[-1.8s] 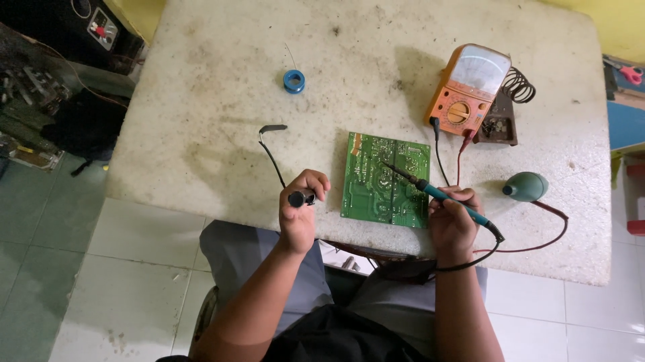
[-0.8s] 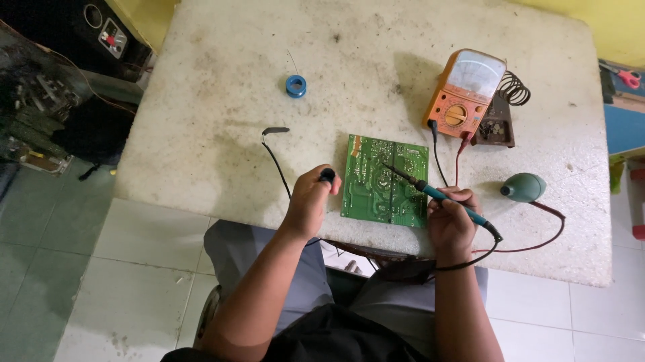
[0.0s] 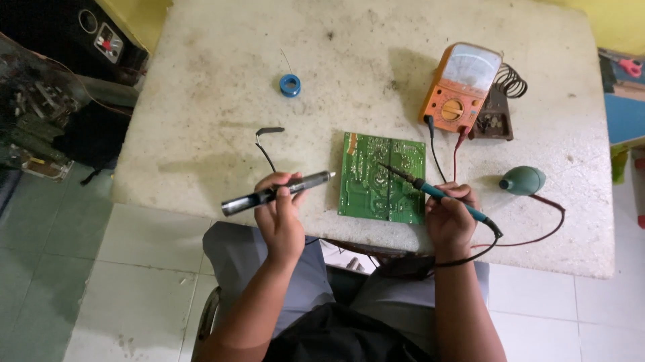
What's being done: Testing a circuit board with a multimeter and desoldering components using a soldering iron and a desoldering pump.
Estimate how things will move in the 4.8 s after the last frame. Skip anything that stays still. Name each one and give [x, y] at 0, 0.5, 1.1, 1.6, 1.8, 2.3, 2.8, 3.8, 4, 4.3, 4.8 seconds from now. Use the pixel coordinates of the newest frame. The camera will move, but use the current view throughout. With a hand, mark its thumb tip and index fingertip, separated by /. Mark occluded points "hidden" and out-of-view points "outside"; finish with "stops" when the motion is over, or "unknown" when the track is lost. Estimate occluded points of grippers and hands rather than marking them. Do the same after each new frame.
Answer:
black and silver desoldering pump: [279, 192] [314, 181] [313, 182] [316, 182] [314, 186] [295, 204] [313, 198] [339, 162] [350, 144] [350, 136] [363, 138]
teal-handled soldering iron: [434, 192] [430, 198] [427, 195] [427, 196] [428, 195] [430, 195] [429, 194] [458, 183] [462, 195] [446, 199] [444, 202]
left hand: [284, 187]/[289, 183] [319, 174]/[316, 174] [315, 176]/[315, 176] [319, 177]/[321, 177] [318, 181]/[319, 179] [285, 209]/[310, 212] [318, 196]/[327, 210] [335, 157]/[328, 157] [356, 140]/[350, 140] [354, 129]/[350, 129] [370, 136]/[364, 133]
right hand: [443, 201]/[450, 198] [442, 209]/[448, 203] [437, 206]/[443, 201] [436, 206]/[443, 201] [438, 206]/[445, 200] [441, 206]/[446, 200] [440, 207]/[446, 200] [480, 204]/[471, 187] [474, 203]/[470, 201] [445, 205]/[448, 206] [450, 214]/[446, 212]

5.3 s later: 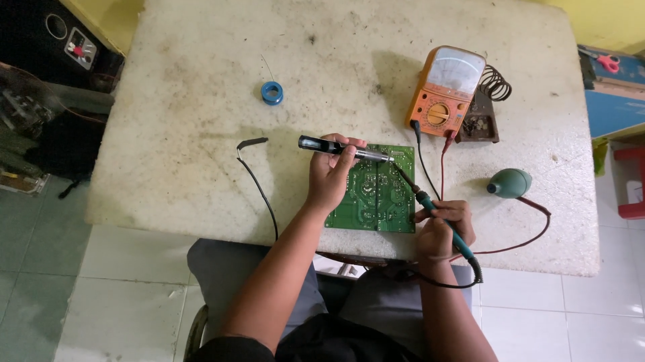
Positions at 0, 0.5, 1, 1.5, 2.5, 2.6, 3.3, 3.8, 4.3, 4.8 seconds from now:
black and silver desoldering pump: [346, 150] [345, 151] [346, 152] [345, 153] [311, 162] [317, 158] [325, 155] [309, 166] stops
left hand: [352, 147]/[346, 143] [350, 148]/[345, 144] [351, 148]/[346, 145] [351, 148]/[348, 147] [319, 161]/[328, 170] [325, 159]/[331, 165] [329, 161]/[324, 148] [341, 166]/[331, 167] [330, 161]/[328, 152] [320, 156]/[320, 154]

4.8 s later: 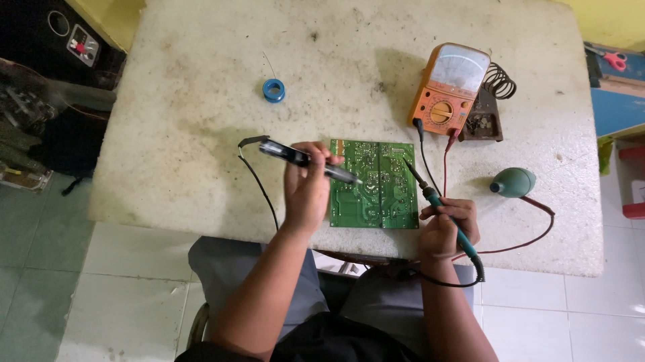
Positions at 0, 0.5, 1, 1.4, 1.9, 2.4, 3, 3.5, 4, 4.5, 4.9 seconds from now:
black and silver desoldering pump: [309, 163] [336, 167] [357, 176] [345, 171] [346, 174] [347, 174] [338, 174] [295, 164] [294, 172] [307, 169] [320, 166]
teal-handled soldering iron: [437, 204] [438, 203] [443, 209] [430, 219] stops
left hand: [322, 154]/[321, 152] [356, 174]/[344, 163] [374, 187]/[366, 167] [363, 176]/[352, 164] [365, 178]/[353, 166] [367, 179]/[356, 167] [357, 174]/[349, 166] [313, 164]/[312, 171] [286, 164]/[313, 185] [313, 165]/[326, 180] [324, 171]/[322, 161]
right hand: [442, 218]/[441, 214] [441, 217]/[440, 214] [440, 220]/[444, 209] [429, 224]/[432, 227] stops

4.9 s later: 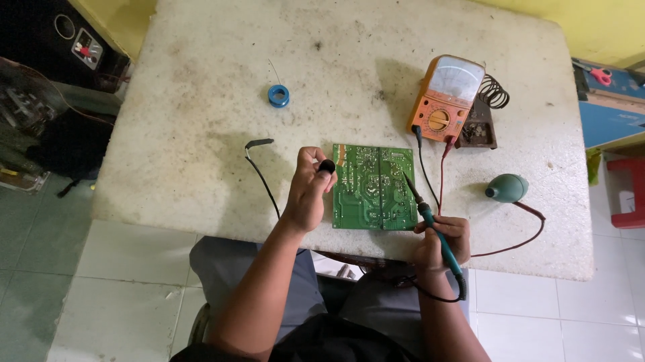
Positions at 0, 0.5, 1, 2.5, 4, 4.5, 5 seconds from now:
black and silver desoldering pump: [326, 168] [323, 159] [317, 166] [312, 162] stops
teal-handled soldering iron: [429, 219] [430, 221] [430, 220] [403, 208] [387, 215] stops
left hand: [330, 172]/[328, 163] [334, 171]/[335, 172] [341, 174]/[328, 153] [315, 164]/[309, 155] stops
right hand: [429, 230]/[434, 229] [429, 229]/[433, 228] [430, 230]/[434, 229] [403, 210]/[401, 211] [384, 218]/[384, 220] stops

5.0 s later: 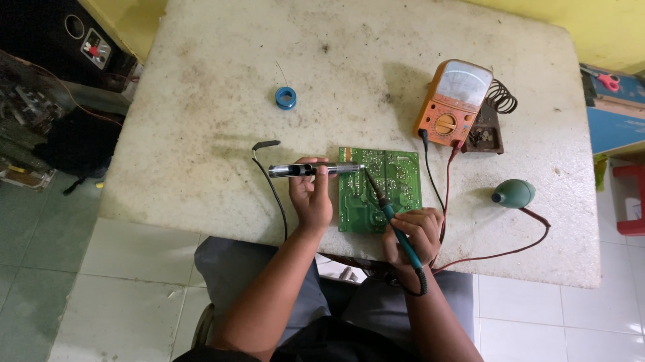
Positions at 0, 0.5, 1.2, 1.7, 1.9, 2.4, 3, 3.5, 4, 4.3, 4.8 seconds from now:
black and silver desoldering pump: [316, 169] [310, 176] [306, 196] [322, 183] [306, 179] [298, 180] [313, 174] [304, 177] [306, 178] stops
left hand: [324, 167]/[315, 161] [317, 172]/[311, 168] [289, 198]/[320, 206] [325, 182]/[329, 185] [308, 178]/[306, 177] [312, 187]/[309, 182] [318, 174]/[311, 168] [303, 176]/[297, 171] [307, 176]/[301, 171] stops

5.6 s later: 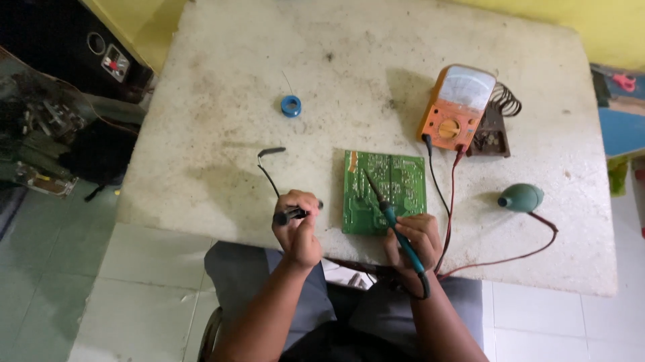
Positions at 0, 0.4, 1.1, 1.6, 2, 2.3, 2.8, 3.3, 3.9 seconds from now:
black and silver desoldering pump: [296, 212] [303, 203] [351, 126] stops
teal-handled soldering iron: [393, 221] [394, 223] [395, 220] [407, 220] [484, 204] [530, 151] [515, 125] [513, 115] [513, 111]
left hand: [311, 214]/[308, 214] [327, 203]/[318, 203] [351, 131]/[361, 133] [349, 176]/[348, 169] [344, 195]/[343, 201] [347, 197]/[343, 203] stops
right hand: [390, 226]/[395, 228] [391, 226]/[395, 229] [393, 232]/[399, 235] [406, 230]/[411, 233] [481, 207]/[482, 211] [527, 154]/[533, 153] [510, 123]/[515, 122] [509, 117]/[511, 113] [506, 109]/[512, 106]

